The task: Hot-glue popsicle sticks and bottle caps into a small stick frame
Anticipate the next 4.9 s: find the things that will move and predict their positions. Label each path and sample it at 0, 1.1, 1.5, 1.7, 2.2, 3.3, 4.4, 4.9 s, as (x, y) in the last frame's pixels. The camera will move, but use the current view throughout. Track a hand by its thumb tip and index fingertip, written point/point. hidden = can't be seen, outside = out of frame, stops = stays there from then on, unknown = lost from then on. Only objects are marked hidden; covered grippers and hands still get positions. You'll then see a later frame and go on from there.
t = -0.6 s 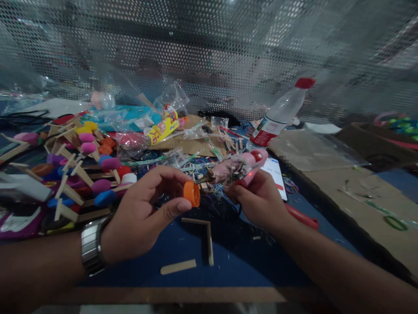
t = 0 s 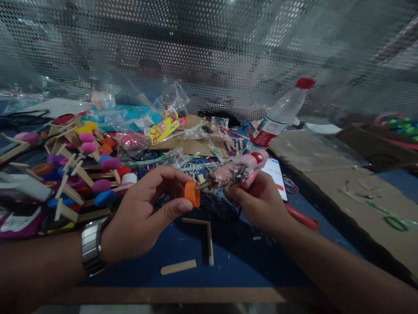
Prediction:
pink hot glue gun: (239, 172) (243, 155) (244, 151) (248, 148) (248, 140) (235, 158) (261, 177) (258, 194)
orange bottle cap: (192, 194) (189, 187) (194, 198) (197, 204) (196, 202) (198, 204) (190, 191) (196, 198)
orange bottle cap: hidden hidden (235, 169) (234, 165) (219, 166) (200, 182) (208, 188) (206, 198)
left hand: (194, 200)/(191, 181) (190, 194)/(185, 176) (194, 207)/(191, 186) (197, 213)/(195, 191) (199, 209)/(194, 191) (199, 212)/(197, 193) (194, 200)/(189, 182) (197, 210)/(194, 187)

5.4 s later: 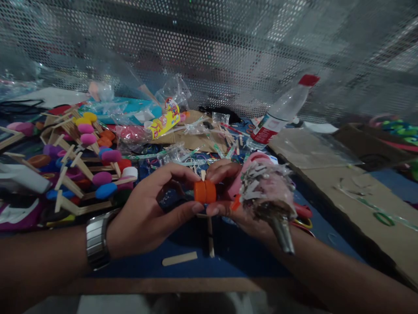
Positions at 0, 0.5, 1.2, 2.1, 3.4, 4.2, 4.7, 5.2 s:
pink hot glue gun: (263, 190) (266, 193) (268, 194) (265, 188) (257, 184) (247, 179) (241, 175) (246, 173)
orange bottle cap: (200, 192) (201, 192) (201, 192) (199, 188) (198, 188) (194, 187) (193, 189) (194, 184)
orange bottle cap: (210, 192) (211, 192) (211, 192) (209, 189) (208, 189) (203, 186) (203, 189) (205, 183)
left hand: (201, 204)/(199, 181) (202, 205)/(200, 181) (201, 207)/(200, 182) (202, 201)/(198, 179) (203, 200)/(197, 178) (204, 182)/(193, 181) (200, 181)/(192, 179) (204, 196)/(194, 177)
right hand: (202, 213)/(212, 185) (203, 214)/(212, 185) (203, 211)/(214, 185) (207, 210)/(216, 182) (206, 203)/(215, 184) (205, 201)/(206, 180) stops

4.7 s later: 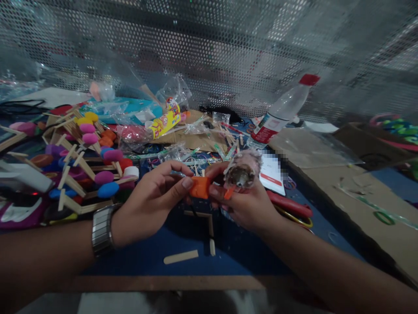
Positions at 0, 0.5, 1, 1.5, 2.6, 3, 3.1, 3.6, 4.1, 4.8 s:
pink hot glue gun: (242, 174) (247, 171) (242, 175) (242, 174) (244, 178) (244, 179) (245, 178) (239, 181) (225, 172) (239, 152)
orange bottle cap: (195, 188) (195, 183) (196, 186) (196, 187) (194, 188) (194, 187) (194, 187) (193, 185) (192, 182) (179, 181)
orange bottle cap: (204, 188) (206, 181) (207, 184) (207, 185) (206, 185) (205, 184) (205, 184) (204, 185) (199, 182) (186, 183)
left hand: (202, 180)/(194, 178) (205, 195)/(195, 176) (204, 196)/(195, 178) (204, 198)/(195, 185) (206, 199)/(199, 178) (208, 198)/(200, 174) (208, 200)/(200, 170) (204, 193)/(197, 175) (199, 191)/(193, 171) (179, 187)/(191, 174)
right hand: (202, 196)/(209, 180) (204, 196)/(207, 180) (203, 202)/(204, 181) (201, 200)/(206, 191) (200, 208)/(204, 184) (198, 205)/(203, 182) (197, 204)/(203, 181) (197, 199)/(205, 183) (195, 194)/(209, 192) (217, 160)/(211, 167)

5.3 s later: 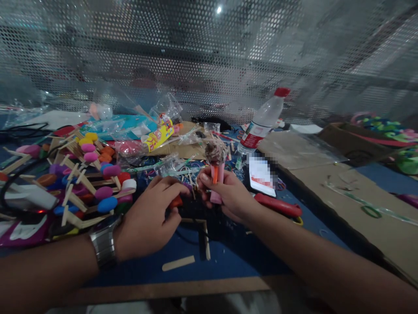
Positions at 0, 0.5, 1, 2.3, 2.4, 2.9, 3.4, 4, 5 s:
pink hot glue gun: (216, 161) (226, 160) (223, 167) (240, 161) (237, 163) (236, 173) (239, 176) (224, 169) (225, 166)
glued popsicle stick frame: (205, 229) (205, 229) (210, 214) (212, 181) (211, 181) (194, 184) (193, 184) (186, 180) (175, 176)
left hand: (176, 208)/(190, 199) (181, 220)/(186, 221) (182, 209)/(187, 212) (194, 211)/(184, 213) (197, 214)/(182, 215) (187, 197)/(183, 193) (191, 198)/(184, 199) (177, 184)/(174, 185) (173, 184)/(167, 183)
right hand: (197, 176)/(200, 180) (206, 170)/(202, 177) (208, 181)/(203, 200) (217, 172)/(202, 170) (215, 175)/(200, 170) (212, 194)/(188, 177) (213, 203)/(183, 180) (198, 182)/(198, 178) (200, 180)/(210, 181)

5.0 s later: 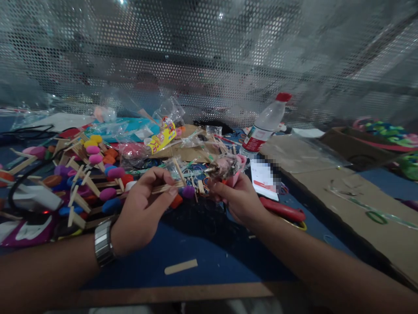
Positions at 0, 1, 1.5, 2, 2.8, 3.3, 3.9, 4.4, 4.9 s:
pink hot glue gun: (228, 169) (223, 172) (225, 164) (225, 171) (221, 173) stops
glued popsicle stick frame: (178, 179) (175, 178) (168, 173) (170, 172) (173, 175) stops
left hand: (176, 186)/(171, 185) (176, 174)/(171, 184) (174, 178)/(169, 179) (177, 180)/(173, 181) stops

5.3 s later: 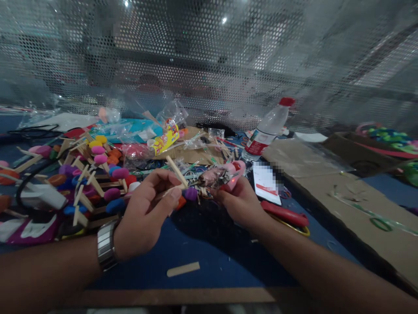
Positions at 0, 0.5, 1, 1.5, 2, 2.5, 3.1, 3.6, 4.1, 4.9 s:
glued popsicle stick frame: (178, 176) (178, 179) (178, 179) (178, 181) (177, 182) (178, 184) (177, 184) (177, 186) stops
left hand: (182, 186)/(179, 188) (180, 187)/(179, 190) (179, 189)/(180, 191) (180, 190)/(180, 192) (179, 190)/(179, 192) (182, 192)/(182, 193) stops

